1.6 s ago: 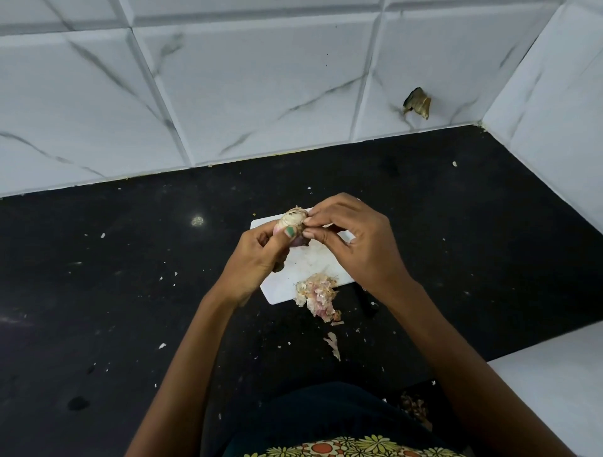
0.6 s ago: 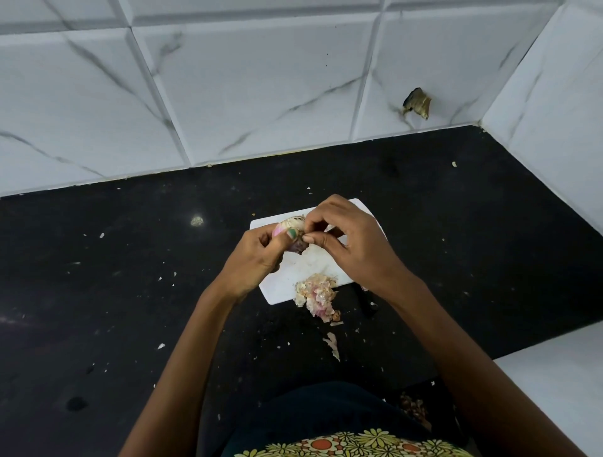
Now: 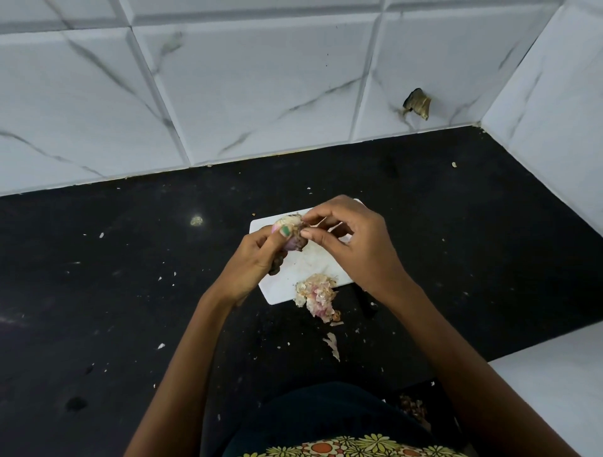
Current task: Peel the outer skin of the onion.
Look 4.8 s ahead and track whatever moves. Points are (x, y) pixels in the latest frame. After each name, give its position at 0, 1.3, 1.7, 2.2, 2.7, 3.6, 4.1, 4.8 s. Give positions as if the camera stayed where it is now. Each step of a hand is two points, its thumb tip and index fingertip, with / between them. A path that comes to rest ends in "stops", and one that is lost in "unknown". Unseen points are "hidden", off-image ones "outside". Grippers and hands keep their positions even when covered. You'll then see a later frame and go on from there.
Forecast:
left hand: (286, 223)/(302, 249) (271, 219)/(289, 236) (275, 226)/(292, 237) (284, 229)/(305, 236) (281, 229)/(295, 243) (267, 224)/(295, 240) (280, 225)/(303, 247) (276, 216)/(290, 248)
right hand: (306, 226)/(306, 218) (314, 250)/(314, 247) (318, 241)/(302, 242) (290, 234)/(299, 218) (310, 224)/(300, 216) (307, 256)/(305, 249) (293, 245)/(300, 227) (291, 234)/(299, 231)

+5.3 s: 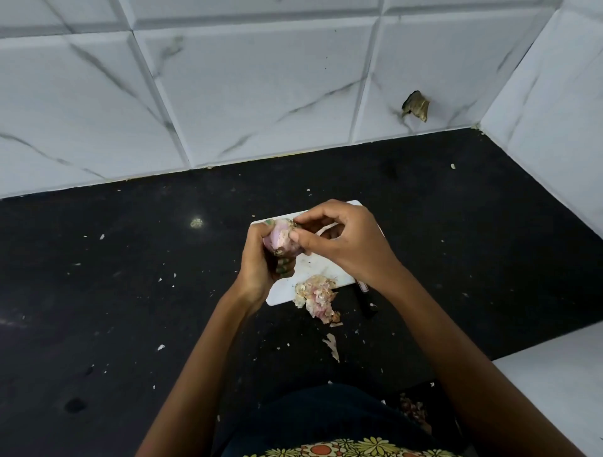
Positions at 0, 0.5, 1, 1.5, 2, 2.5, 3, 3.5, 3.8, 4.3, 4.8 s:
partly peeled red onion: (283, 237) (285, 242) (288, 244) (286, 232) (286, 229) (287, 229) (286, 230) (284, 232) (288, 238) (295, 232) (289, 234)
left hand: (273, 219)/(301, 248) (277, 206)/(302, 243) (270, 205)/(299, 244) (271, 200)/(305, 237) (271, 200)/(288, 244) (271, 198)/(285, 242) (266, 201)/(287, 245) (268, 203)/(295, 241) (275, 197)/(286, 252) (285, 205)/(310, 242) (276, 215)/(297, 234)
right hand: (294, 235)/(295, 220) (299, 232)/(298, 231) (303, 231)/(298, 232) (295, 238)/(290, 225) (293, 239)/(294, 222) (291, 238)/(293, 218) (291, 238)/(287, 220) (291, 235)/(286, 219) (292, 229)/(286, 228) (314, 209)/(313, 210) (315, 225)/(316, 233)

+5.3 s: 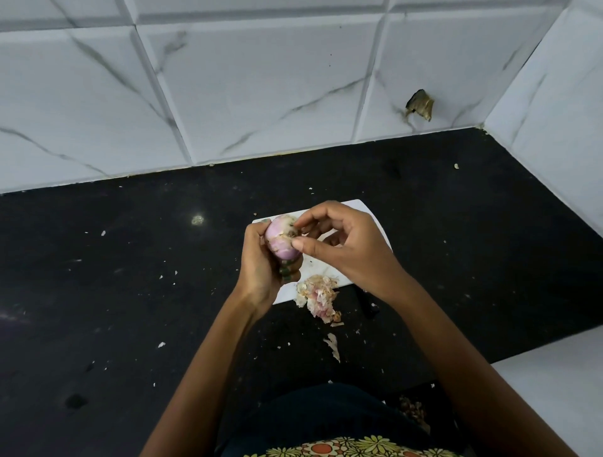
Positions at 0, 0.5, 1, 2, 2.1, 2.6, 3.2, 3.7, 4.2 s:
left hand: (272, 224)/(293, 244) (277, 225)/(303, 242) (272, 225)/(301, 249) (272, 212)/(299, 252) (273, 213)/(292, 252) (276, 211)/(302, 242) (276, 211)/(295, 245) (274, 216)/(295, 249) (274, 210)/(310, 240)
right hand: (294, 241)/(295, 225) (293, 253)/(305, 237) (306, 245)/(301, 238) (294, 245)/(289, 226) (294, 244)/(292, 232) (300, 242)/(301, 233) (302, 235)/(302, 230) (296, 235)/(296, 234) (324, 241)/(317, 236)

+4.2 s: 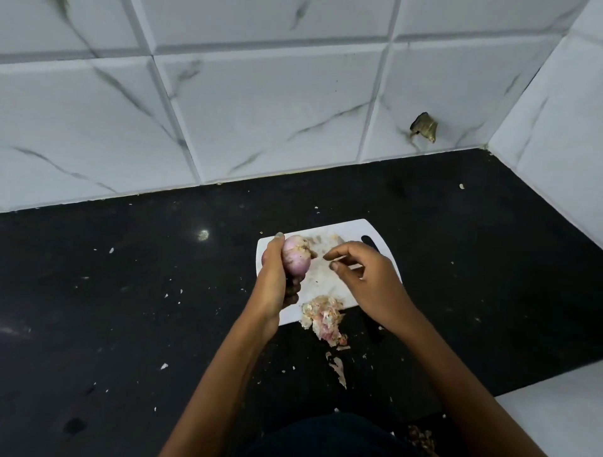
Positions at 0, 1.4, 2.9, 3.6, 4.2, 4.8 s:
partly peeled red onion: (296, 256) (303, 254) (309, 258) (311, 262) (313, 260) (314, 258)
left hand: (281, 232)/(317, 262) (290, 245)/(320, 259) (295, 235)/(327, 266) (296, 236)/(327, 266) stops
right hand: (330, 263)/(323, 259) (313, 253)/(315, 247) (314, 259)/(313, 245) (321, 255)/(315, 241) (323, 248)/(319, 250) (327, 245)/(321, 246)

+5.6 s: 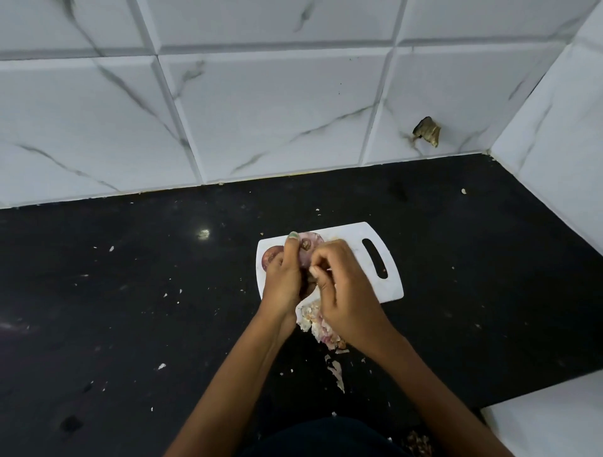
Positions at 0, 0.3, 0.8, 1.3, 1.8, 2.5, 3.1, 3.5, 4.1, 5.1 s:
left hand: (299, 232)/(320, 255) (292, 235)/(324, 255) (300, 235)/(320, 251) (339, 265)/(310, 234) (330, 269)/(313, 228) (329, 272)/(322, 230) (331, 271)/(322, 232) (325, 280)/(316, 233) (305, 269)/(322, 231) (314, 257)/(329, 233)
right hand: (315, 263)/(311, 266) (330, 249)/(326, 242) (335, 254)/(341, 245) (326, 258)/(328, 237) (330, 255)/(330, 239) (324, 253)/(331, 244) (315, 262)/(332, 251) (337, 252)/(333, 250) (337, 270)/(338, 261) (316, 261)/(328, 250)

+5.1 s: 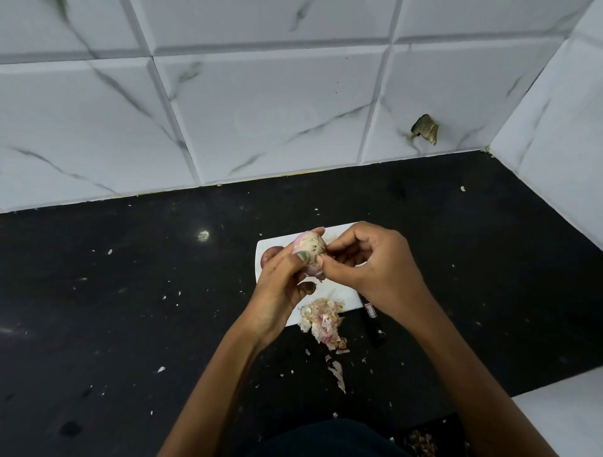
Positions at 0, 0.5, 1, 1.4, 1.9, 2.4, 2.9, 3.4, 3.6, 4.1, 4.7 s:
partly peeled red onion: (310, 253) (312, 257) (303, 255) (303, 254) (302, 252) (298, 250) (300, 250) (290, 254) (287, 255) (277, 256) (284, 260)
left hand: (312, 257)/(327, 233) (308, 257)/(332, 247) (296, 235)/(328, 259) (303, 243)/(319, 249) (294, 234)/(324, 255) (297, 233)/(317, 252) (315, 246)/(302, 238) (282, 239)/(304, 247) (273, 237)/(312, 246) (258, 237)/(298, 257) (267, 244)/(311, 254)
right hand: (314, 261)/(326, 250) (344, 238)/(334, 251) (318, 253)/(319, 247) (313, 261)/(318, 254) (312, 256)/(312, 240) (311, 255)/(312, 249) (317, 254)/(315, 260) (322, 277)/(325, 271) (315, 288)/(324, 294) (324, 292)/(311, 289) (295, 271)/(291, 262)

